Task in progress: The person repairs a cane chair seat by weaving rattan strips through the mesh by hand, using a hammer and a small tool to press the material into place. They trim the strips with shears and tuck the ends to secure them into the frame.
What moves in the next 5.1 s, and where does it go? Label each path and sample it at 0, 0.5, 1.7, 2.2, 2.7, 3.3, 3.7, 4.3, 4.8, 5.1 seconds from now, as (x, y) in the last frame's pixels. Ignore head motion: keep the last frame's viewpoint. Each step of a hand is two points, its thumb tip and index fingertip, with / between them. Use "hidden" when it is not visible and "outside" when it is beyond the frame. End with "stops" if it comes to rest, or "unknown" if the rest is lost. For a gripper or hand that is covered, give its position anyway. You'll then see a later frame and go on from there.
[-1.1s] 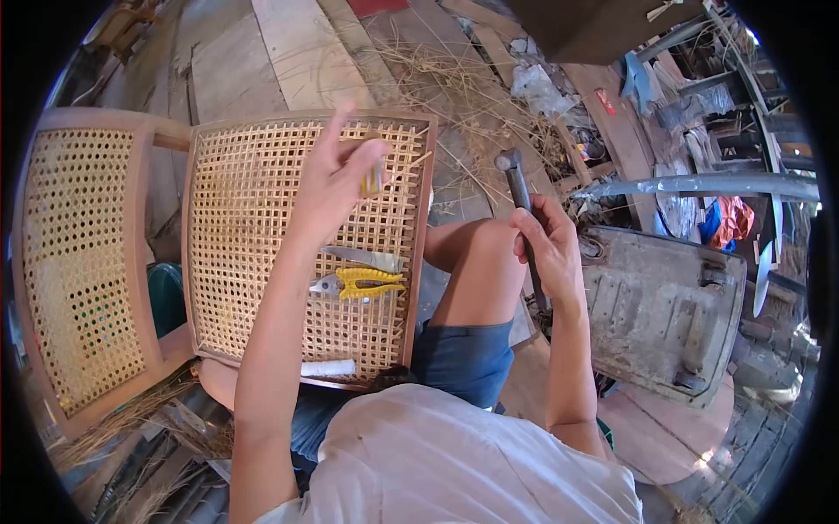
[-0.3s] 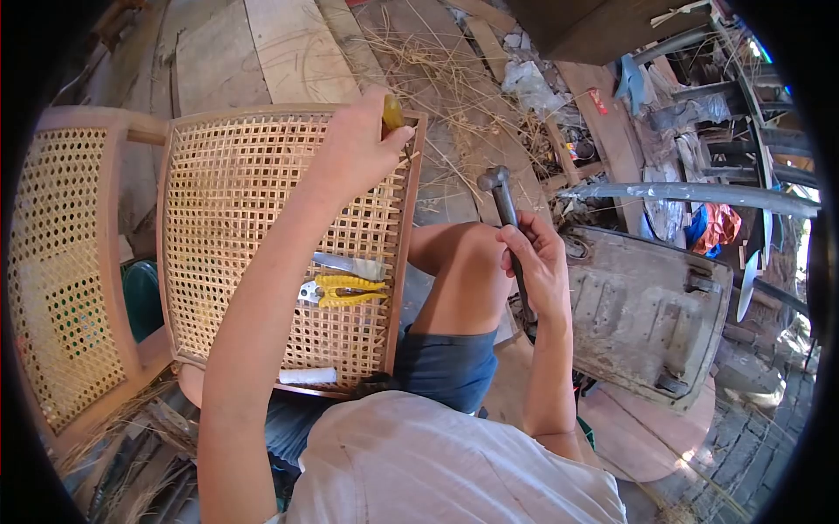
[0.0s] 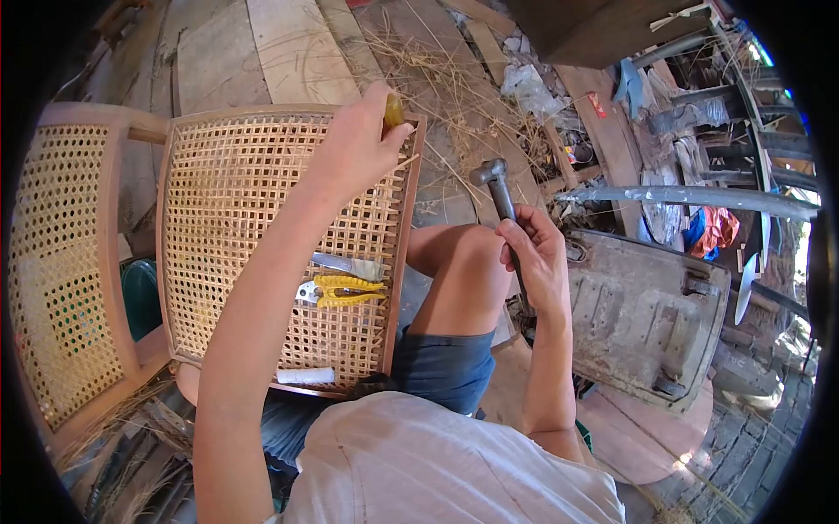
dark metal hammer: (506, 220) (503, 185) (461, 121) (467, 121) (333, 370) (353, 361) stops
yellow-handled awl: (395, 117) (399, 120) (413, 131) (412, 134) (414, 138) hidden hidden hidden hidden hidden
left hand: (407, 126)/(387, 113) (410, 135)/(398, 114) (418, 151)/(405, 140) (419, 153)/(406, 141) (339, 156)/(344, 143) (356, 157)/(355, 139) (355, 158)/(357, 141) (401, 164)/(401, 156) (397, 163)/(398, 156) (394, 160)/(395, 154)
right hand: (504, 222)/(502, 217) (500, 200)/(504, 189) (477, 151)/(467, 105) (482, 156)/(475, 109) (321, 382)/(300, 358) (383, 114)/(389, 120) (373, 109)/(378, 150) (419, 128)/(416, 122) (415, 171)/(410, 156) (410, 176)/(411, 164)

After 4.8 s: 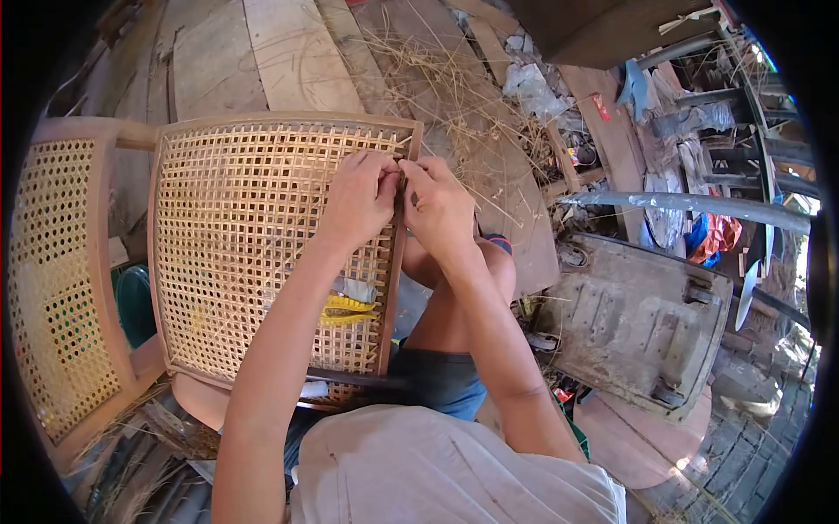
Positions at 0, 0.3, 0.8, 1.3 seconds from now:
right hand: (410, 185)/(405, 168) (404, 190)/(406, 178) (406, 181)/(404, 165) (477, 155)/(482, 138)

